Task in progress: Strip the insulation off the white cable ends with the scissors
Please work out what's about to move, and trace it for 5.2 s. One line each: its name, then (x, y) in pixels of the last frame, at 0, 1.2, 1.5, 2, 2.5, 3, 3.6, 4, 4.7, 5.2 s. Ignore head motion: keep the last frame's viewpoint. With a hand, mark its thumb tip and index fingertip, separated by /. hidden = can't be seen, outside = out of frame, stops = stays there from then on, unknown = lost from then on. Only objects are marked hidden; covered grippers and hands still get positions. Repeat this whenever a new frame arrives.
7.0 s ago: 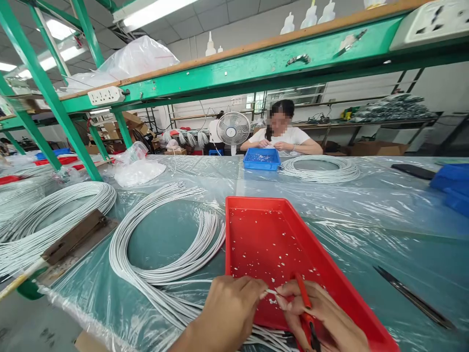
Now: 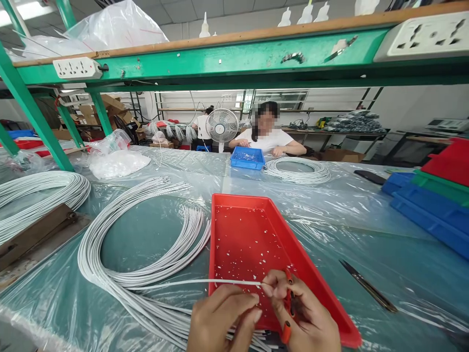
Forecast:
orange-handled scissors: (288, 308) (293, 297) (290, 297) (290, 297) (288, 296) (288, 296) (286, 296) (287, 296) (290, 294) (291, 290)
left hand: (255, 302)/(263, 302) (254, 292)/(258, 292) (254, 293)/(263, 293) (252, 290)/(262, 291) (247, 290)/(259, 287) (248, 294)/(261, 289) (250, 296)/(263, 293) (254, 296)/(263, 295) (256, 288)/(263, 297) (256, 287)/(265, 294)
right hand: (268, 292)/(277, 302) (264, 286)/(275, 287) (258, 293)/(275, 290) (260, 288)/(276, 288) (259, 290)/(272, 287) (258, 295)/(272, 289) (260, 295)/(274, 291) (264, 298)/(275, 290) (262, 287)/(277, 287) (262, 286)/(273, 283)

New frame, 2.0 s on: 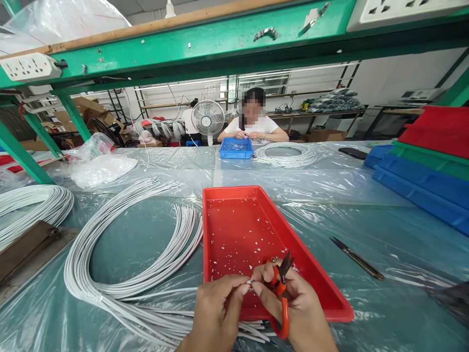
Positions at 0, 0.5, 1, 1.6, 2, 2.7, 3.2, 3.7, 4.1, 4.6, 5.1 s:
orange-handled scissors: (280, 289) (279, 289) (279, 288) (277, 288) (278, 287) (280, 286) (281, 282) (274, 280) (259, 333) (267, 314) (257, 323)
single white cable: (191, 289) (188, 288) (192, 287) (194, 287) (195, 289) (195, 288) (195, 288) (198, 279) (193, 265) (190, 247) (187, 246)
left hand: (244, 287)/(254, 286) (239, 288)/(250, 283) (239, 292)/(252, 285) (243, 293)/(254, 288) (246, 292)/(256, 290) (248, 284)/(256, 291) (248, 283)/(257, 287) (231, 283)/(238, 296) (231, 272)/(239, 273) (218, 259)/(225, 268) (212, 259)/(221, 270)
right hand: (250, 285)/(266, 282) (249, 287)/(263, 281) (250, 290)/(264, 282) (251, 291)/(265, 285) (256, 293)/(266, 284) (253, 282)/(267, 280) (252, 281)/(264, 276) (265, 276)/(264, 276) (263, 323)/(240, 321) (245, 314)/(249, 320) (247, 304)/outside

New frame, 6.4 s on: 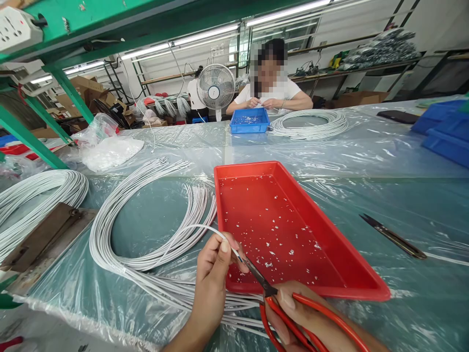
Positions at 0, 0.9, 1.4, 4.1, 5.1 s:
orange-handled scissors: (280, 303) (277, 305) (277, 304) (276, 304) (281, 284)
right hand: (271, 286)/(277, 332) (269, 283)/(276, 336) (268, 281)/(277, 331) (270, 284)/(274, 332) (255, 270)/(262, 282)

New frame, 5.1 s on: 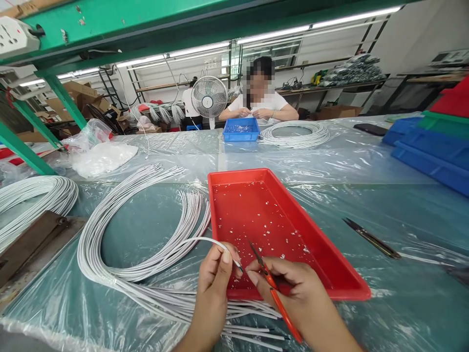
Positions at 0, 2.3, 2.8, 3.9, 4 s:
orange-handled scissors: (273, 288) (290, 261) (290, 261) (296, 261) (298, 257)
single white cable: (202, 239) (192, 273) (200, 269) (221, 267) (222, 267)
left hand: (228, 250)/(238, 263) (259, 254)/(267, 260) (258, 254)/(264, 255) (273, 287)/(286, 285) (270, 283)/(282, 278)
right hand: (248, 275)/(255, 287) (261, 268)/(262, 262) (259, 261)/(259, 256) (269, 246)/(273, 259) (271, 245)/(274, 259)

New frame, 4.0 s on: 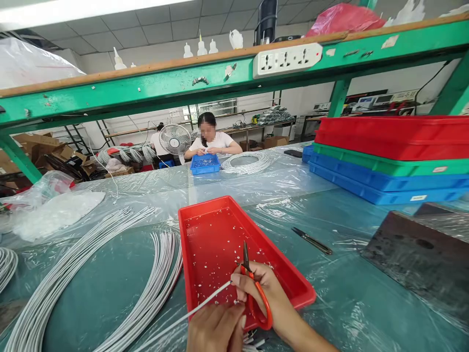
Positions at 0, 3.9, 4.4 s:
single white cable: (191, 314) (167, 275) (166, 275)
left hand: (239, 318)/(248, 308) (199, 273)/(209, 276) (199, 275)/(209, 279)

